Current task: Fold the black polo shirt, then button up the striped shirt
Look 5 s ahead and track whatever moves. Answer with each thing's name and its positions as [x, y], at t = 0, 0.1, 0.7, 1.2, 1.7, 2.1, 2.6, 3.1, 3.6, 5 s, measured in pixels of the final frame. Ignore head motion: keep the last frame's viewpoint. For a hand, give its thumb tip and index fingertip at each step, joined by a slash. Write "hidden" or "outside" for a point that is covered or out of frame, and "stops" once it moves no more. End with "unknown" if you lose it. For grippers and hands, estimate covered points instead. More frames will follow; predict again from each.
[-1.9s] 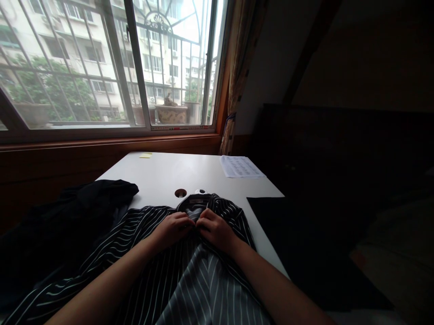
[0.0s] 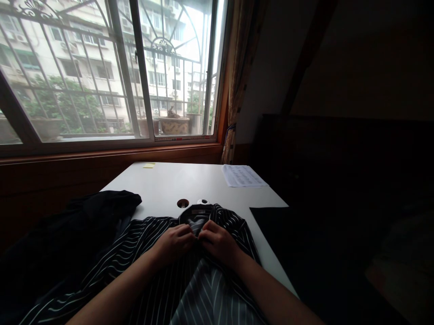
black shirt with white stripes: [194, 272] [194, 271] [194, 271] [194, 269] [194, 268] [193, 266] [193, 262] [193, 261] [193, 259] [193, 255]

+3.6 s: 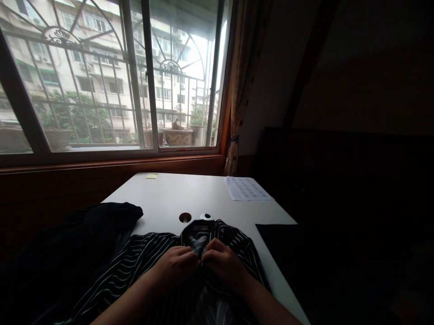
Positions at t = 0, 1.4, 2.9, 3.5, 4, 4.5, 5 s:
left hand: [199, 262]/[193, 269] [199, 260]/[194, 267] [197, 256]/[198, 259] [200, 257]/[201, 255] [198, 257]/[200, 256] [199, 254]/[198, 255] [200, 252]/[198, 253]
right hand: [206, 262]/[202, 263] [204, 263]/[203, 262] [206, 256]/[206, 257] [204, 255]/[206, 256] [204, 255]/[205, 257] [202, 254]/[204, 258] [206, 250]/[206, 253]

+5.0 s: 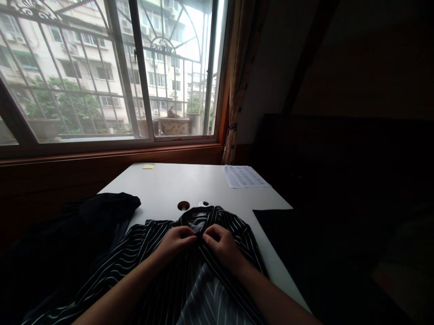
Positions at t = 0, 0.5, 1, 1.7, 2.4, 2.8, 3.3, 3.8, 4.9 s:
black shirt with white stripes: [194, 273] [194, 275] [194, 276] [194, 277] [194, 279] [194, 279] stops

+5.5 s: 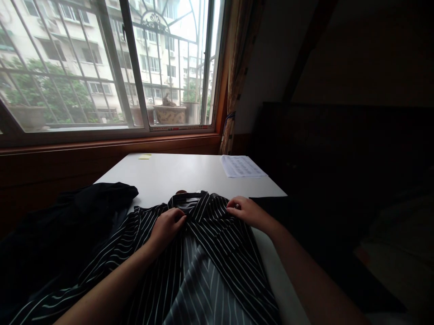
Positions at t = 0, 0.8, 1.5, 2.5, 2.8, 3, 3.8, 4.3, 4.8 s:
black shirt with white stripes: [190, 260] [177, 259] [179, 259] [182, 257] [183, 257] [184, 257] stops
left hand: [186, 216]/[185, 219] [159, 199]/[158, 199] [160, 201]/[158, 198] [159, 201]/[158, 199] [159, 200]/[158, 199] [159, 201]/[158, 199] [165, 200]/[164, 199] [169, 203]/[167, 200] [171, 205]/[170, 202]
right hand: [228, 209]/[227, 209] [220, 214]/[210, 215] [213, 215]/[214, 214] [238, 196]/[239, 191] [233, 213]/[236, 213] [243, 198]/[245, 201] [262, 224]/[255, 195] [254, 193]/[251, 181] [252, 217]/[255, 214]

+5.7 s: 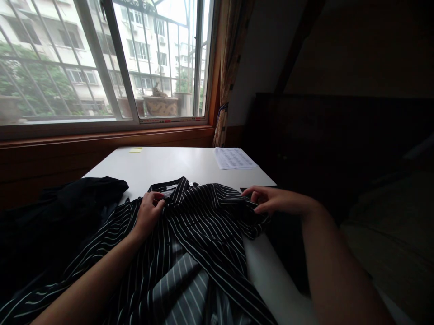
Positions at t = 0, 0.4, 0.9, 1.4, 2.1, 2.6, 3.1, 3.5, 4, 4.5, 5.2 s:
left hand: [163, 200]/[163, 197] [163, 200]/[165, 199] [164, 200]/[166, 199] [165, 201]/[166, 199] [164, 204]/[168, 195] [163, 203]/[164, 192] [161, 197]/[161, 203] [156, 195]/[159, 201] [170, 204]/[170, 210] [176, 224]/[181, 221] [175, 228]/[180, 228]
right hand: [257, 212]/[243, 197] [258, 216]/[251, 204] [259, 220]/[246, 204] [247, 205]/[244, 202] [203, 224]/[199, 208] [212, 210]/[208, 200] [199, 206]/[196, 209] [175, 220]/[173, 211] [185, 223]/[183, 219] [189, 220]/[187, 220] [192, 213]/[190, 215]

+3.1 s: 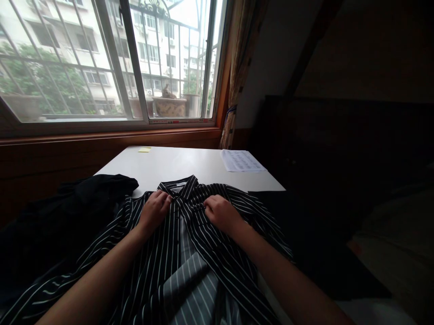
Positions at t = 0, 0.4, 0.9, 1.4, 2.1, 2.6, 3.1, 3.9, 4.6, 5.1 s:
black shirt with white stripes: [187, 250] [185, 251] [185, 252] [189, 253] [190, 255] [189, 255] [189, 256] stops
left hand: [170, 197]/[170, 202] [166, 194]/[169, 200] [179, 203]/[178, 210] [184, 223]/[189, 221] [183, 228]/[188, 228] [185, 225]/[188, 226] [186, 226]/[188, 227] [187, 226]/[185, 230] stops
right hand: [207, 207]/[204, 210] [183, 220]/[181, 211] [193, 223]/[191, 220] [197, 221]/[195, 221] [201, 214]/[198, 216] [200, 213]/[199, 214] [195, 222]/[193, 222] [195, 223]/[193, 223] [194, 223]/[192, 223] [196, 220]/[193, 226]

